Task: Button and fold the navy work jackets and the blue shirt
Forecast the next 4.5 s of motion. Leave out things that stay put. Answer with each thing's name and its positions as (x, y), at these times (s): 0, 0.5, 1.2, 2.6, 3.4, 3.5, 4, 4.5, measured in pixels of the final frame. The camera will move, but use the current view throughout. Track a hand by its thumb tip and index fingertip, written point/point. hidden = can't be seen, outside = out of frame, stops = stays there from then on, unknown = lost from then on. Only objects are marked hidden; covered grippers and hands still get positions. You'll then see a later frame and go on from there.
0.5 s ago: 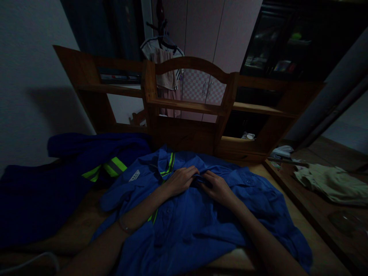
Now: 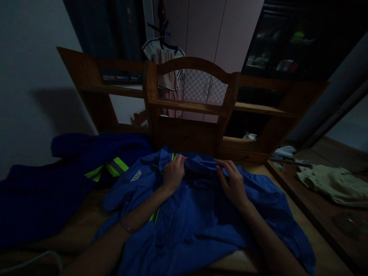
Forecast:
left hand: (186, 159)/(186, 161) (188, 165)/(194, 155) (194, 170)/(198, 168) stops
right hand: (219, 169)/(214, 161) (216, 173)/(221, 175) (230, 162)/(228, 167) (214, 184)/(217, 185) unknown

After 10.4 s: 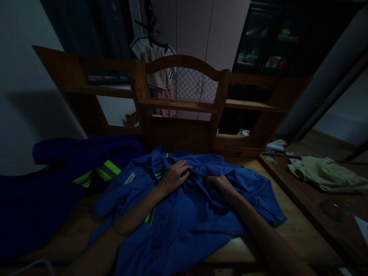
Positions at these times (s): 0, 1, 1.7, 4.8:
right hand: (208, 180)/(208, 179) (207, 181)/(208, 181) (207, 181)/(207, 181) (209, 169)/(204, 169)

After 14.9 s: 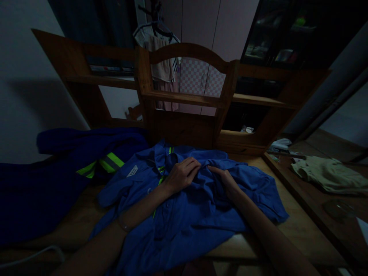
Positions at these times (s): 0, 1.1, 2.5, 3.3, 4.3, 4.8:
left hand: (199, 169)/(203, 169) (199, 167)/(202, 168) (196, 165)/(199, 154) (198, 171)/(204, 168) stops

